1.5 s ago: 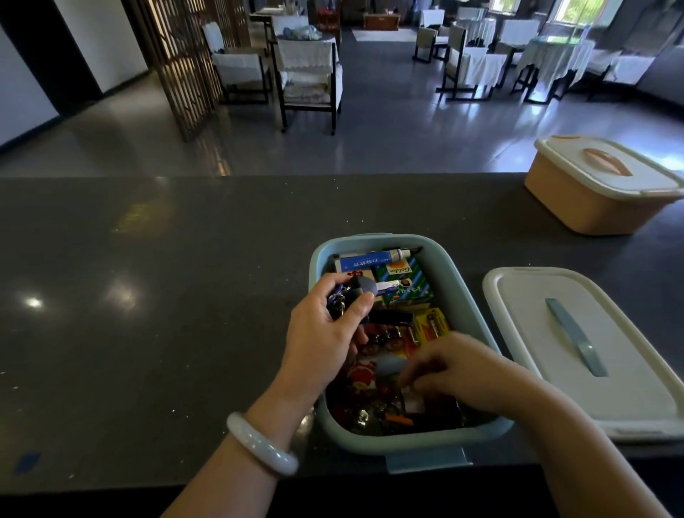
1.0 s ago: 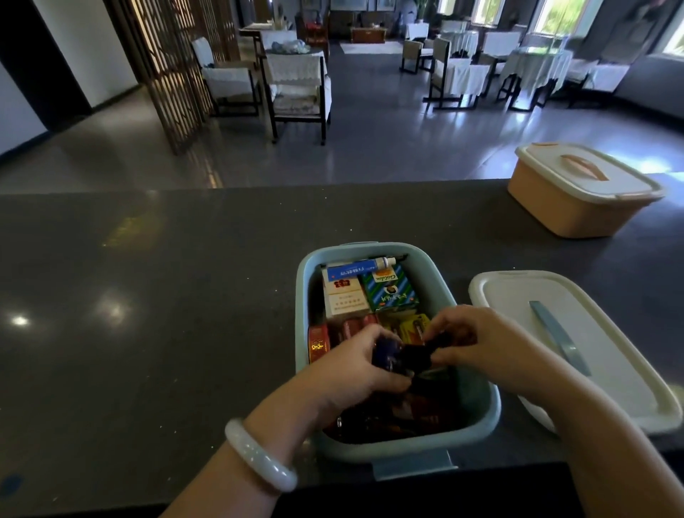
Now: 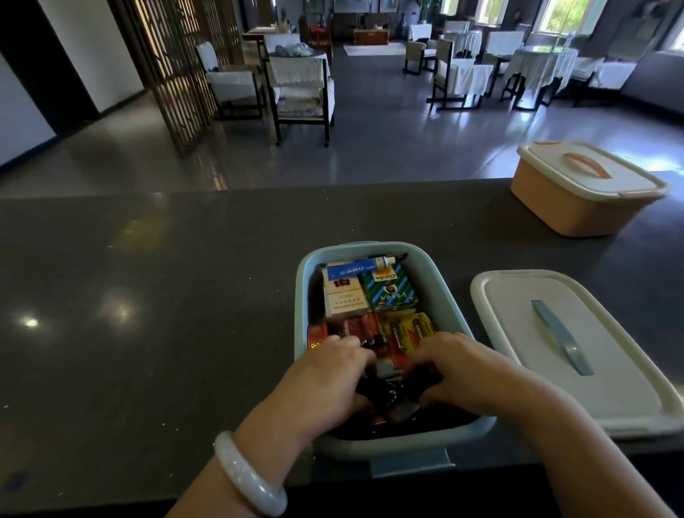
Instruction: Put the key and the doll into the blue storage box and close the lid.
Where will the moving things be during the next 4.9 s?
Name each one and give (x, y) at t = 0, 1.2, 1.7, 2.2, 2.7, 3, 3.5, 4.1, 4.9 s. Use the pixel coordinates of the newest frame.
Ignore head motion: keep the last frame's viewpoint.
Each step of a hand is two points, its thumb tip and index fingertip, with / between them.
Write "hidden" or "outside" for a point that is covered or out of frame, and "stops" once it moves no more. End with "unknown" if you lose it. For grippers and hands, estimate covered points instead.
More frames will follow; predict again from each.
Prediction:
beige teddy bear doll with attached keys: hidden outside outside outside outside outside outside outside (139, 257)
left hand: (379, 397)/(387, 366) (168, 331)/(168, 309) outside outside outside outside outside outside (60, 260)/(59, 259)
right hand: (412, 397)/(399, 374) (210, 319)/(197, 304) outside outside outside outside outside outside (95, 254)/(83, 222)

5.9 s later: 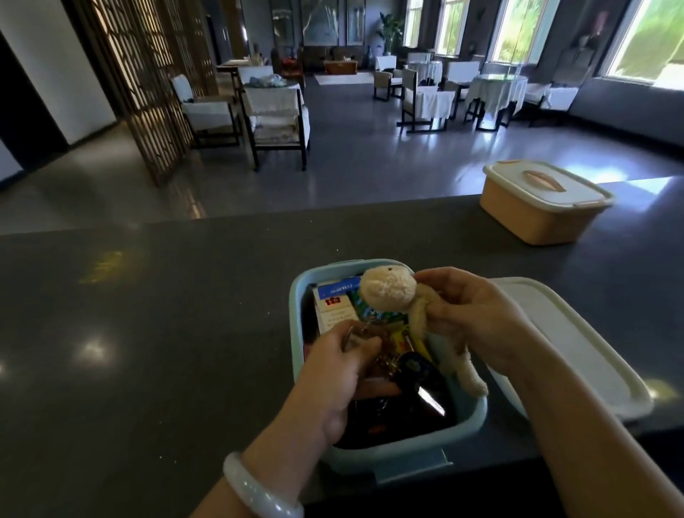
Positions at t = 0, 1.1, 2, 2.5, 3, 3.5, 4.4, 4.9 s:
beige teddy bear doll with attached keys: (417, 303) (375, 374) (387, 372) (393, 375) (393, 378) (399, 369) (364, 371) (364, 371)
cream lid with blue handle: (556, 344) (556, 344) (556, 344) (556, 344) (556, 344) (556, 344) (543, 339) (556, 294)
left hand: (377, 342)/(382, 324) (343, 375)/(342, 322) (360, 391)/(364, 362) (364, 394)/(362, 360) (368, 387)/(364, 347) (417, 342)/(403, 307) (488, 334)/(471, 329) (500, 288)/(463, 262)
right hand: (425, 310)/(411, 282) (379, 387)/(356, 353) (410, 394)/(398, 354) (410, 376)/(398, 352) (409, 363)/(402, 356) (454, 310)/(444, 306) (572, 328)/(566, 314) (585, 281)/(586, 257)

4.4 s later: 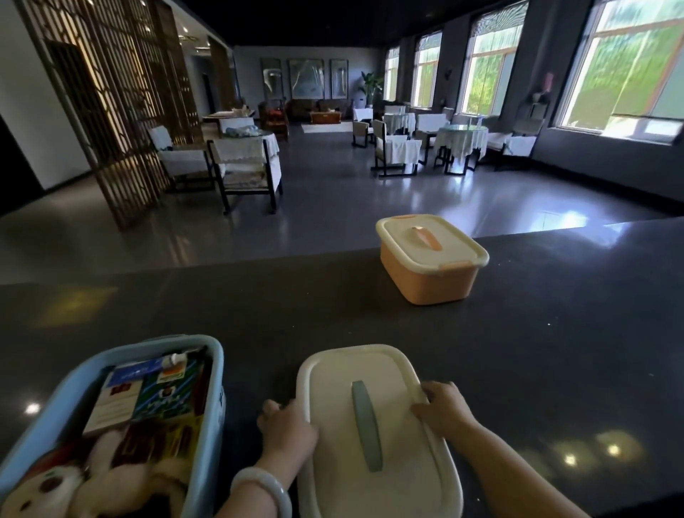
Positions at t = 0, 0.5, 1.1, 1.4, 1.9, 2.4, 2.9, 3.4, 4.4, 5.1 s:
cream lid with blue handle: (370, 427) (365, 378) (131, 417) (118, 455) (137, 441) (138, 437) (127, 443) (87, 462) (110, 449) (126, 443)
left hand: (311, 421)/(304, 413) (310, 371)/(282, 339) (20, 407)/(19, 379) outside/(12, 415) (28, 435)/(34, 406) (31, 432)/(39, 388) (50, 457)/(68, 408) outside/(70, 452) (69, 451)/(97, 405) (114, 410)/(123, 369)
right hand: (412, 411)/(417, 391) (409, 360)/(419, 330) (213, 371)/(223, 344) (196, 413)/(215, 382) (200, 407)/(211, 381) (206, 404)/(217, 366) (173, 426)/(192, 387) outside outside (144, 341)/(181, 331)

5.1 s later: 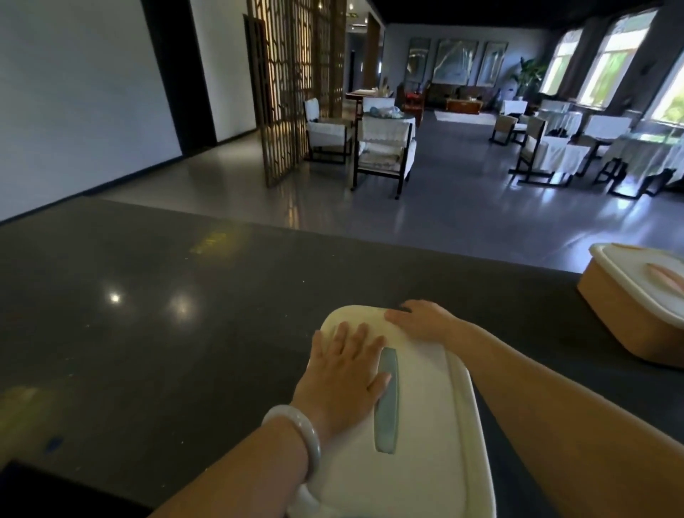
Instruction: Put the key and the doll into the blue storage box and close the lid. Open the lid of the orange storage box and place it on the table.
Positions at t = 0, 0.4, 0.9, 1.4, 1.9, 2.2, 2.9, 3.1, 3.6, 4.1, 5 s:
blue storage box: hidden hidden hidden (389, 447) (423, 453) (446, 416) (439, 324) (435, 308) (431, 291) (434, 285) (434, 285)
cream lid with blue handle: (388, 404) (388, 404) (388, 404) (398, 397) (433, 391) (459, 362) (448, 281) (442, 266) (437, 254) stops
orange storage box: (636, 318) (636, 318) (636, 318) (636, 318) (636, 318) (636, 318) (636, 318) (636, 318) (636, 318) (636, 318) (666, 327)
cream lid with orange handle: (652, 278) (652, 278) (652, 278) (652, 278) (652, 278) (652, 278) (652, 278) (652, 278) (652, 278) (652, 278) outside
left hand: (387, 371)/(381, 333) (389, 370)/(381, 330) (388, 370)/(382, 331) (412, 364)/(401, 320) (354, 382)/(330, 343) (380, 343)/(356, 313) (390, 267)/(371, 253) (389, 254)/(371, 241) (389, 240)/(373, 230) (439, 257)/(422, 241) (649, 285)/(613, 281)
right hand: (384, 310)/(400, 308) (398, 318)/(393, 308) (403, 320)/(395, 306) (477, 342)/(469, 332) (539, 408)/(540, 383) (554, 387)/(564, 367) (514, 292)/(525, 283) (505, 278)/(515, 269) (497, 264)/(506, 256) (531, 277)/(539, 271) outside

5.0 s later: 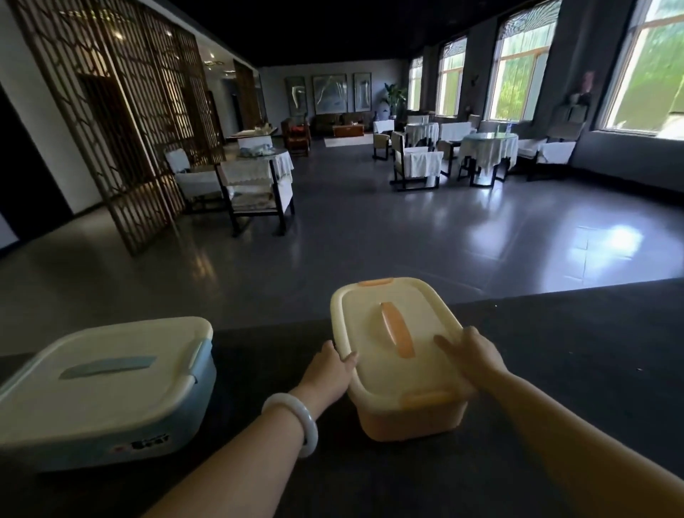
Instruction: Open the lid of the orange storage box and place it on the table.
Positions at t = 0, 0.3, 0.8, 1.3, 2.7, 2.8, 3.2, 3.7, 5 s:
orange storage box: (405, 382) (400, 398) outside outside outside outside outside outside outside
cream lid with orange handle: (399, 335) (395, 348) (328, 482) outside outside outside outside outside outside
left hand: (357, 348)/(337, 344) (351, 364)/(347, 356) outside/(236, 496) outside outside outside outside outside outside
right hand: (437, 335)/(460, 335) (449, 345)/(459, 353) (407, 492)/(408, 502) outside outside outside outside outside outside

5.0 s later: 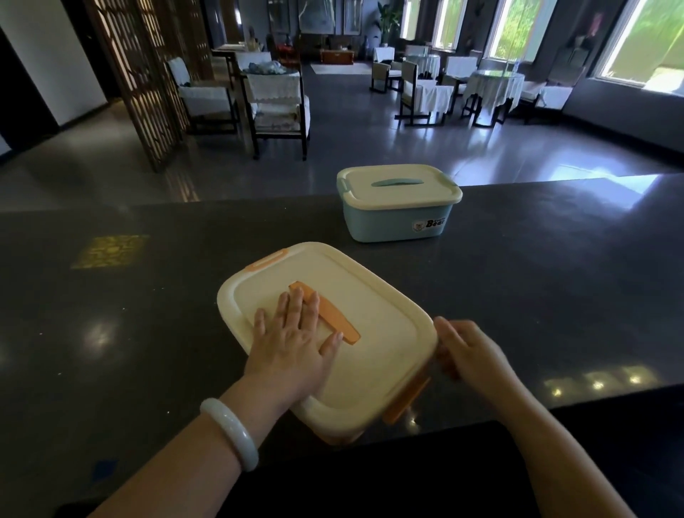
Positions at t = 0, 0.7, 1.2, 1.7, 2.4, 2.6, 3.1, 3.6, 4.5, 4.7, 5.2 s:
orange storage box: (333, 352) (267, 375) (274, 363) (274, 363) (274, 363) (274, 363) (274, 363) (274, 363) (274, 363) (290, 344) (248, 339)
cream lid with orange handle: (326, 321) (262, 348) (266, 335) (266, 335) (270, 331) (282, 316) (453, 268) (461, 323) (457, 314) stops
left hand: (338, 329)/(314, 284) (249, 316)/(225, 282) (253, 311)/(226, 278) (254, 305)/(226, 276) (220, 333)/(206, 323) (223, 310)/(201, 292) (409, 259)/(368, 240) (426, 323)/(389, 306) (361, 279)/(339, 255) (244, 304)/(218, 282) (165, 325)/(151, 303)
right hand: (433, 319)/(435, 332) (297, 281)/(305, 260) (268, 282)/(268, 273) (276, 259)/(285, 239) (320, 315)/(340, 289) (330, 306)/(351, 277) (485, 263)/(491, 247) (483, 316)/(498, 297) (380, 292)/(380, 269) (335, 314)/(337, 286) (291, 314)/(315, 277)

